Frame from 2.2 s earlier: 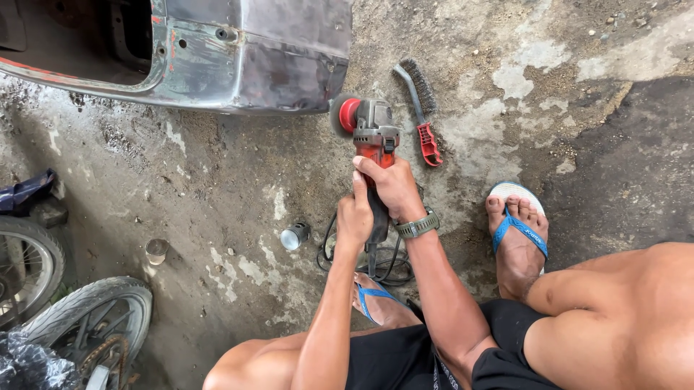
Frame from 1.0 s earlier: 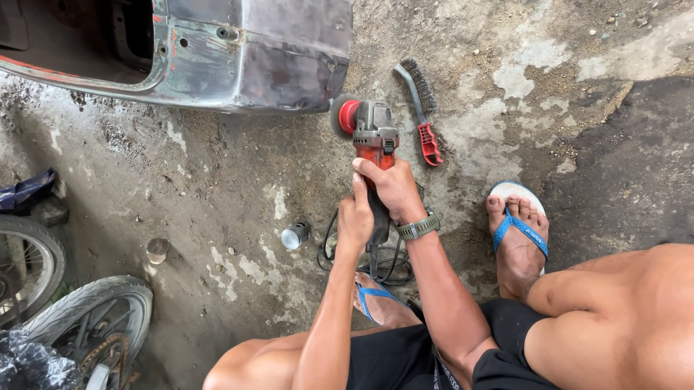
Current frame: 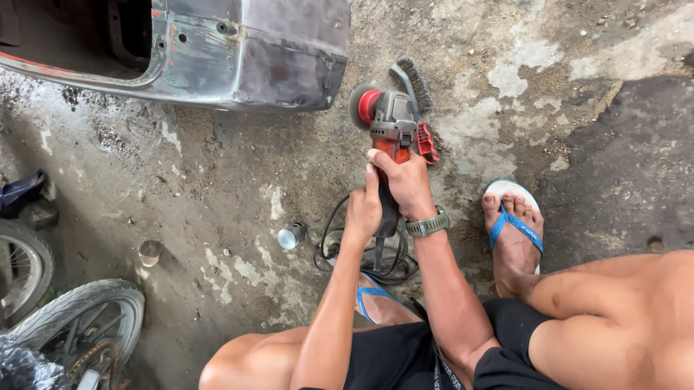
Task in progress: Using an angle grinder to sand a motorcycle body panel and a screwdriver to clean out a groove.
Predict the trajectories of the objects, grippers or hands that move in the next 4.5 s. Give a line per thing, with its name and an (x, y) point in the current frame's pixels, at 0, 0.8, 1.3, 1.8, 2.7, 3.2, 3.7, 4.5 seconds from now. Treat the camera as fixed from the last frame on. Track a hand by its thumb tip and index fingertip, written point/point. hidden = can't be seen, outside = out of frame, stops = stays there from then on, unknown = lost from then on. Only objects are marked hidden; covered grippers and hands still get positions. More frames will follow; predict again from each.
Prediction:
red and grey angle grinder: (390, 149) (373, 155) (373, 154) (373, 152) (374, 150) (385, 147) (375, 152) (367, 150)
left hand: (368, 166)/(389, 204) (356, 174)/(375, 210) (358, 171)/(377, 209) (359, 170)/(378, 209) (360, 168)/(375, 205) (364, 166)/(384, 205) (353, 171)/(382, 206) (347, 169)/(380, 195)
right hand: (368, 151)/(377, 159) (355, 163)/(362, 171) (355, 160)/(363, 169) (356, 159)/(363, 167) (356, 157)/(363, 164) (364, 152)/(372, 161) (353, 157)/(366, 163) (344, 157)/(360, 158)

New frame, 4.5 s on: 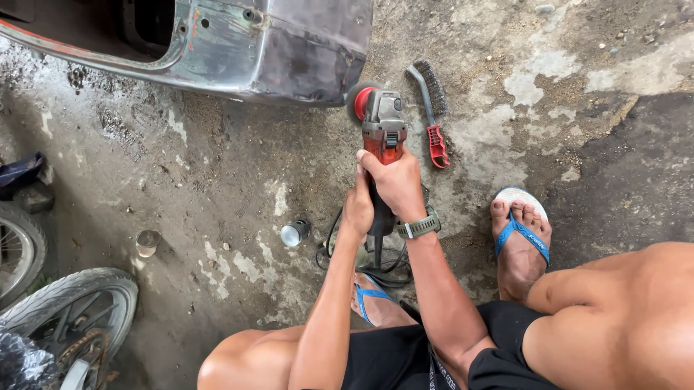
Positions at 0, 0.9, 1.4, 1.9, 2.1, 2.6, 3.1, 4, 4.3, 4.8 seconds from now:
red and grey angle grinder: (383, 147) (375, 150) (377, 150) (375, 151) (375, 152) (374, 150) (373, 160) (384, 388) hidden outside
left hand: (362, 165)/(392, 195) (360, 168)/(391, 198) (359, 166)/(391, 195) (359, 167)/(390, 194) (358, 167)/(389, 194) (355, 167)/(387, 196) (362, 171)/(389, 202) (432, 165)/(438, 204) (415, 177)/(424, 196) (255, 257)/(302, 239)
right hand: (359, 153)/(374, 156) (359, 152)/(375, 155) (357, 152)/(373, 155) (356, 153)/(373, 155) (357, 153)/(373, 156) (356, 154)/(372, 156) (359, 154)/(374, 157) (478, 141)/(430, 149) (424, 162)/(410, 169) (239, 253)/(251, 235)

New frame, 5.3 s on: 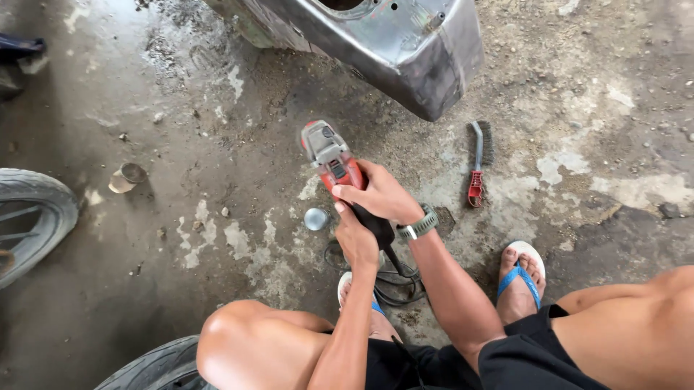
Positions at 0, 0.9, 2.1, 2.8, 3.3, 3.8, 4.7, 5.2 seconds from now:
red and grey angle grinder: (343, 177) (360, 164) (371, 179) (371, 184) stops
red-handled wire brush: (478, 166) (478, 166) (478, 166) (478, 166) (478, 159) (485, 161) (438, 42) (428, 25)
left hand: (338, 202)/(373, 213) (221, 246)/(261, 212) (282, 209)/(316, 189) (289, 204)/(327, 181) (307, 193)/(345, 173) (336, 187)/(373, 174) (310, 29)/(313, 44) (345, 28)/(325, 6)
right hand: (334, 194)/(345, 183) (358, 189)/(374, 167) (372, 198)/(383, 168) (375, 203)/(383, 173) (445, 173)/(464, 168) (478, 174)/(489, 177) (453, 61)/(455, 72) (441, 44)/(445, 57)

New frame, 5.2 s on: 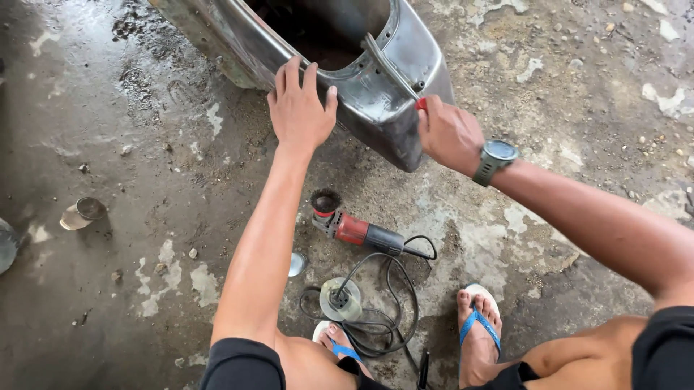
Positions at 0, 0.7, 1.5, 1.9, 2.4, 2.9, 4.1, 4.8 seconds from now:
red-handled wire brush: (409, 91) (431, 101) (411, 103) (400, 99) (402, 85) (411, 70) (394, 93) (364, 102)
left hand: (332, 88)/(314, 67) (331, 90)/(314, 62) (333, 92)/(313, 62) (333, 95)/(314, 63) (334, 93)/(314, 62) (359, 82)/(320, 59) (312, 69)/(292, 37) (289, 82)/(278, 36)
right hand: (421, 109)/(424, 121) (436, 132)/(437, 137) (418, 137)/(421, 143) (406, 142)/(418, 141) (408, 140)/(420, 142) (420, 113)/(427, 123) (403, 137)/(413, 136) (394, 124)/(401, 127)

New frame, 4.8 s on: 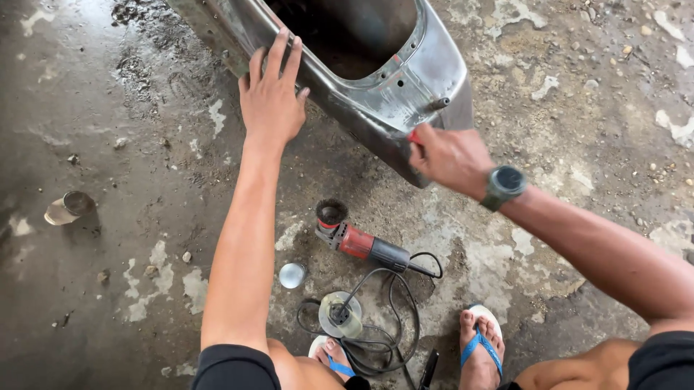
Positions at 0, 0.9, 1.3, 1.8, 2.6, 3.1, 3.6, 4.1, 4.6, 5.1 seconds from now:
red-handled wire brush: (399, 130) (431, 122) (434, 110) (420, 101) (429, 143) (438, 141) (446, 125) (442, 140) (442, 144) (523, 100)
left hand: (304, 90)/(296, 41) (299, 85)/(296, 42) (305, 85)/(298, 42) (334, 80)/(298, 40) (375, 97)/(316, 45) (356, 88)/(322, 51) (388, 115)/(344, 61) (384, 150)/(356, 71) (386, 143)/(357, 71) (417, 171)/(430, 125)
right hand: (413, 142)/(419, 146) (444, 139)/(456, 141) (445, 130)/(452, 141) (426, 118)/(426, 129) (438, 163)/(440, 176) (445, 163)/(447, 169) (451, 145)/(453, 157) (449, 162)/(454, 173) (452, 163)/(459, 171) (528, 125)/(527, 133)

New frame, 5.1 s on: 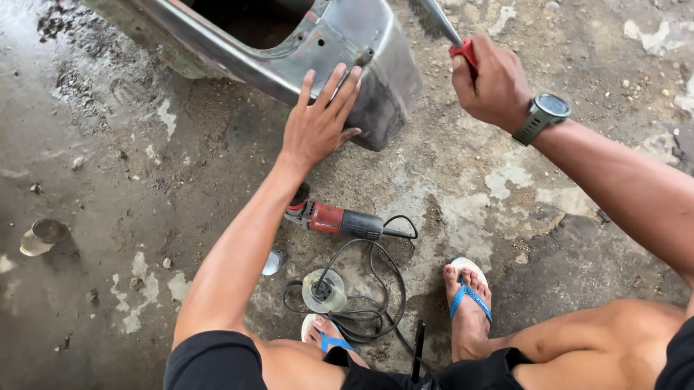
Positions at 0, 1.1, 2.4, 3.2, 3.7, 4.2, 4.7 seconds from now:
red-handled wire brush: (449, 30) (490, 22) (471, 26) (412, 38) (384, 51) (312, 76) (331, 86)
left hand: (362, 131)/(360, 79) (398, 123)/(401, 74) (347, 112)/(339, 69) (265, 82)/(233, 38) (300, 98)/(249, 65) (213, 70)/(178, 34) (196, 57)/(186, 8)
right hand: (459, 57)/(461, 66) (495, 46)/(492, 58) (475, 50)/(475, 60) (421, 60)/(424, 74) (393, 73)/(399, 84) (329, 86)/(347, 93) (354, 99)/(376, 103)

